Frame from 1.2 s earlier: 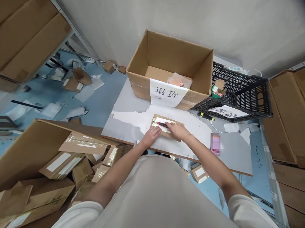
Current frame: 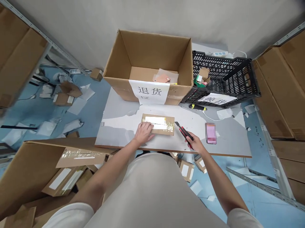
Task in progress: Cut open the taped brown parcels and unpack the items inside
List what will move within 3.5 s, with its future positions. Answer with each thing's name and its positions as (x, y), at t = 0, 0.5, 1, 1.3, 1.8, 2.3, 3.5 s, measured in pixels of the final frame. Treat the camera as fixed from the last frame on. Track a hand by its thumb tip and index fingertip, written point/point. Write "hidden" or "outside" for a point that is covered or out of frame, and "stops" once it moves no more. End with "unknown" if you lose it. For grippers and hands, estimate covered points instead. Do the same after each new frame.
red and black utility knife: (184, 134) (183, 133) (185, 132) (185, 133) (188, 138) (170, 124) (181, 130)
left hand: (155, 135)/(154, 126) (157, 135)/(155, 117) (157, 134)/(155, 117) (157, 134)/(155, 117) (159, 131)/(151, 115) (149, 136)/(149, 128) (153, 134)/(152, 119)
right hand: (187, 136)/(185, 132) (185, 136)/(183, 131) (186, 133)/(181, 129) (186, 134)/(182, 130) (190, 141)/(187, 139) (170, 126)/(169, 125) (181, 131)/(180, 131)

